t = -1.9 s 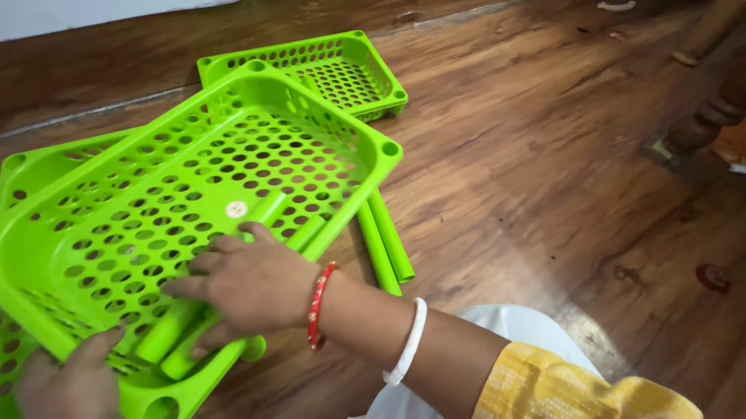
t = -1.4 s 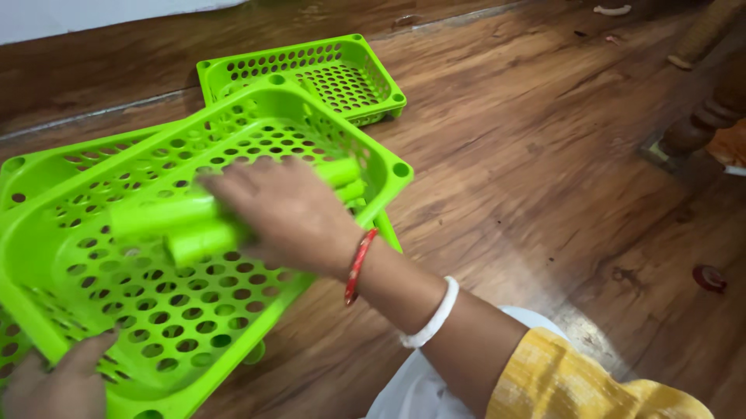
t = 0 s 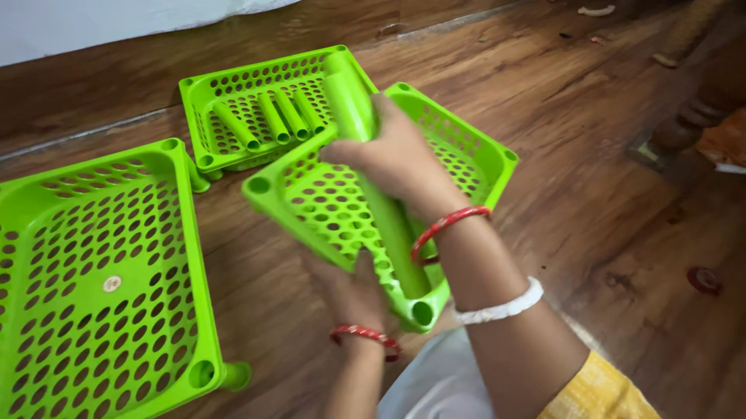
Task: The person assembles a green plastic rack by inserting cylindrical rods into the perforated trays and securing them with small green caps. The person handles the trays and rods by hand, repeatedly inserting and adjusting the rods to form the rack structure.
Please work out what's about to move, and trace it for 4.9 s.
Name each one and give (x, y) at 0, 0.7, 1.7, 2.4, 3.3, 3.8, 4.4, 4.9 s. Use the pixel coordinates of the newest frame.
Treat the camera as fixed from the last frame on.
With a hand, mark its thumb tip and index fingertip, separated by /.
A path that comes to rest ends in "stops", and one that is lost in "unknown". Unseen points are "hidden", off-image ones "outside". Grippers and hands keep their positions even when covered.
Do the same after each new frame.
green perforated tray without legs: (390, 198) (415, 225) stops
long green plastic rod: (377, 186) (337, 236) (257, 294) (117, 350) (148, 334) (128, 349) (133, 349) (96, 377)
long green plastic rod: (379, 145) (332, 200) (360, 202) (451, 270) stops
left hand: (362, 249)/(300, 224) (320, 264)/(334, 261) (268, 304)/(269, 291) (81, 363)/(78, 338) outside/(132, 388) outside/(149, 388) outside/(149, 387) outside/(146, 391)
right hand: (329, 152)/(372, 98) (278, 203)/(320, 161) (361, 213)/(365, 177) (187, 389)/(188, 354) outside/(148, 367) outside/(127, 365) outside/(155, 370) outside/(75, 379)

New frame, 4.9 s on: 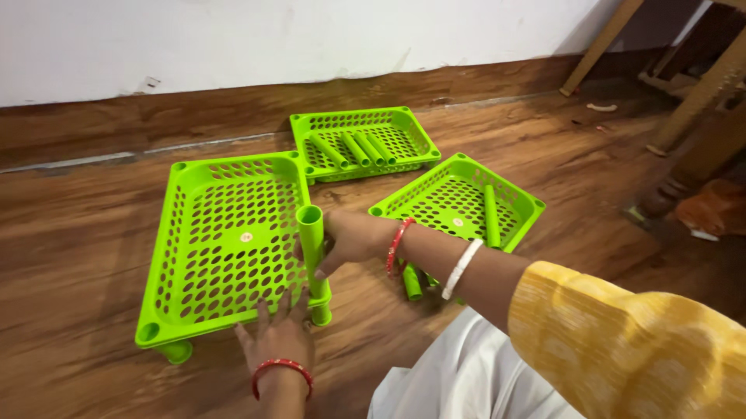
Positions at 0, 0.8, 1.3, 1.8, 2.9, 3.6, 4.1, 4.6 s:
green perforated tray with legs: (235, 241) (163, 196) (207, 210) (208, 212) (200, 203) (197, 199) (209, 205) (204, 208)
long green plastic rod: (314, 253) (245, 130) (293, 172) (298, 192) (296, 178) (294, 172) (293, 173) (296, 184)
left hand: (303, 326)/(302, 289) (173, 222)/(146, 253) (112, 163)/(109, 195) (143, 168)/(120, 190) (145, 138)/(119, 184) (146, 130)/(117, 167) (152, 139)/(122, 170) (152, 139)/(119, 171)
right hand: (319, 278)/(298, 255) (213, 148)/(213, 146) (284, 191)/(245, 157) (238, 191)/(268, 210) (209, 210)/(211, 161) (200, 210)/(201, 165) (200, 175)/(240, 170) (196, 187)/(237, 204)

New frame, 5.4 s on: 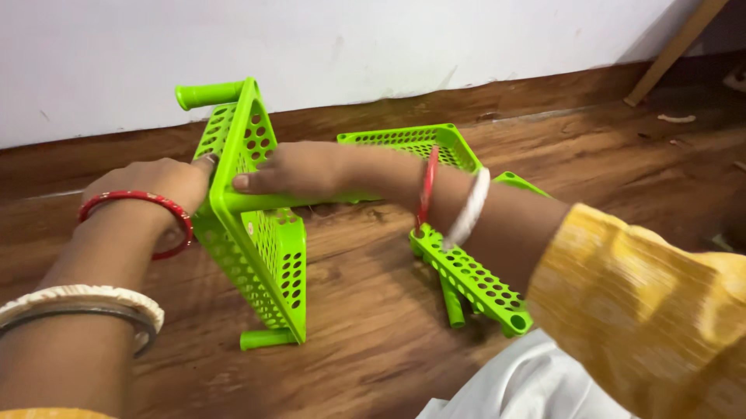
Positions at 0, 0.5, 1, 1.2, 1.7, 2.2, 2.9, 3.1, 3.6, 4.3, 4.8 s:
green perforated tray with legs: (252, 219) (250, 218) (252, 220) (251, 222) (263, 213) (257, 214) (259, 215) (266, 217) (259, 215) (269, 207) (272, 212)
long green plastic rod: (326, 192) (328, 189) (337, 192) (330, 196) (348, 182) (337, 175) (341, 173) (346, 178) (346, 171) (372, 181) (355, 177)
left hand: (207, 158)/(180, 187) (208, 155)/(178, 186) (208, 156)/(179, 191) (201, 161)/(175, 193) (210, 183)/(207, 184) (198, 186)/(199, 189) (205, 185)/(205, 188) (205, 186)/(207, 187) (210, 182)/(206, 184) (257, 159)/(247, 171) (225, 155)/(219, 174)
right hand: (239, 192)/(266, 206) (244, 192)/(271, 206) (257, 218)/(272, 181) (245, 197)/(276, 215) (259, 186)/(288, 183) (251, 154)/(284, 186) (256, 158)/(281, 193) (244, 173)/(286, 181) (255, 159)/(284, 190) (291, 159)/(310, 194) (280, 195)/(306, 165)

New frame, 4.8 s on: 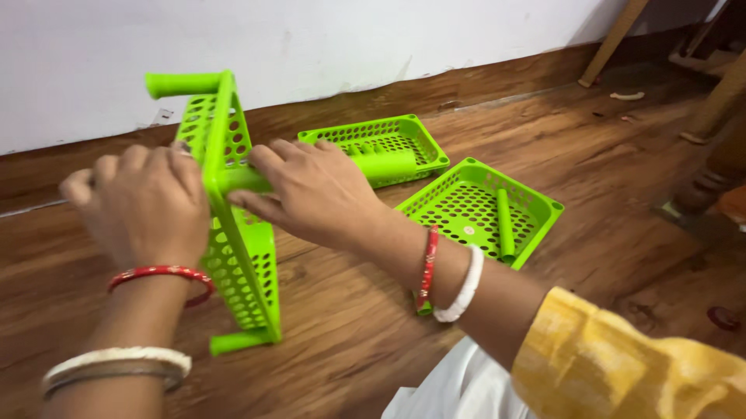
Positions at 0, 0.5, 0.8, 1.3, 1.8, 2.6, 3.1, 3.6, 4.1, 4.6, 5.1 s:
green perforated tray with legs: (232, 213) (218, 214) (221, 216) (221, 215) (213, 215) (215, 217) (215, 211) (210, 213) (214, 212) (206, 214) (202, 216)
long green plastic rod: (317, 172) (297, 174) (300, 165) (301, 176) (294, 170) (297, 174) (300, 163) (297, 163) (284, 170) (296, 163) (286, 166)
left hand: (177, 156)/(173, 176) (145, 147)/(136, 169) (166, 149)/(117, 152) (174, 146)/(149, 174) (175, 140)/(157, 173) (175, 141)/(148, 172) (177, 144)/(150, 172) (177, 135)/(150, 162) (174, 135)/(147, 161) unknown
right hand: (237, 196)/(265, 163) (217, 173)/(255, 192) (225, 186)/(247, 157) (206, 187)/(266, 209) (215, 204)/(244, 180) (204, 187)/(238, 193) (230, 198)/(243, 159) (210, 174)/(247, 162) (192, 172)/(241, 194) (210, 196)/(229, 164) (186, 205)/(193, 154)

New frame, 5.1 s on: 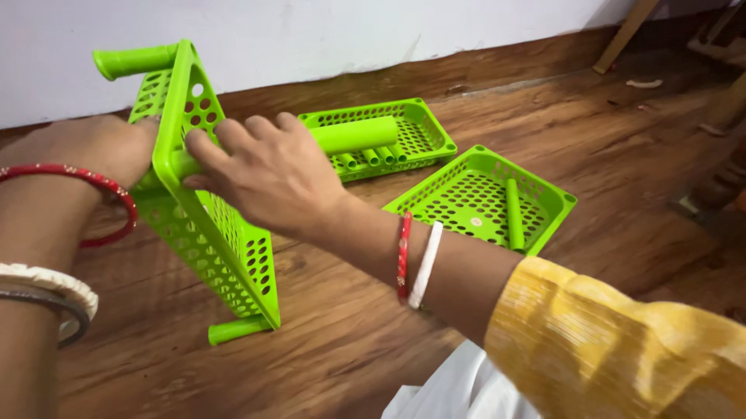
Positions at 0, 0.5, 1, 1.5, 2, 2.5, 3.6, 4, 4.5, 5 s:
green perforated tray with legs: (200, 196) (216, 192) (226, 192) (223, 195) (218, 191) (209, 183) (202, 198) (208, 204) (212, 204) (203, 213)
long green plastic rod: (287, 147) (297, 149) (323, 152) (315, 153) (302, 137) (292, 126) (297, 121) (299, 123) (304, 126) (311, 163)
right hand: (185, 184)/(192, 132) (189, 151)/(233, 156) (265, 177)/(265, 162) (235, 164)/(235, 151) (226, 160)/(224, 143) (220, 184)/(237, 131) (237, 182)/(189, 108) (253, 194)/(200, 107) (246, 181)/(201, 112) (232, 201)/(191, 144)

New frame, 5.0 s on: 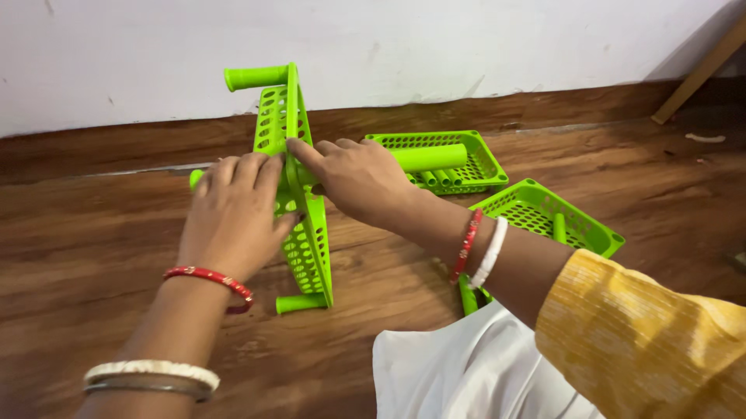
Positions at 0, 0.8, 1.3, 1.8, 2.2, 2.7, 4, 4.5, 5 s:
long green plastic rod: (385, 163) (380, 168) (380, 163) (375, 159) (377, 161) (379, 161) (379, 160) (370, 158) (371, 157)
left hand: (296, 215)/(274, 159) (307, 217)/(270, 161) (303, 211)/(265, 160) (298, 214)/(257, 162) (302, 214)/(255, 161) (301, 223)/(251, 160) (297, 219)/(255, 153) (295, 220)/(250, 156) (291, 217)/(244, 154)
right hand: (316, 188)/(293, 138) (299, 168)/(323, 189) (300, 173)/(322, 168) (297, 184)/(305, 148) (292, 167)/(303, 171) (312, 191)/(308, 156) (305, 189)/(311, 158) (286, 177)/(304, 154) (286, 164)/(306, 166)

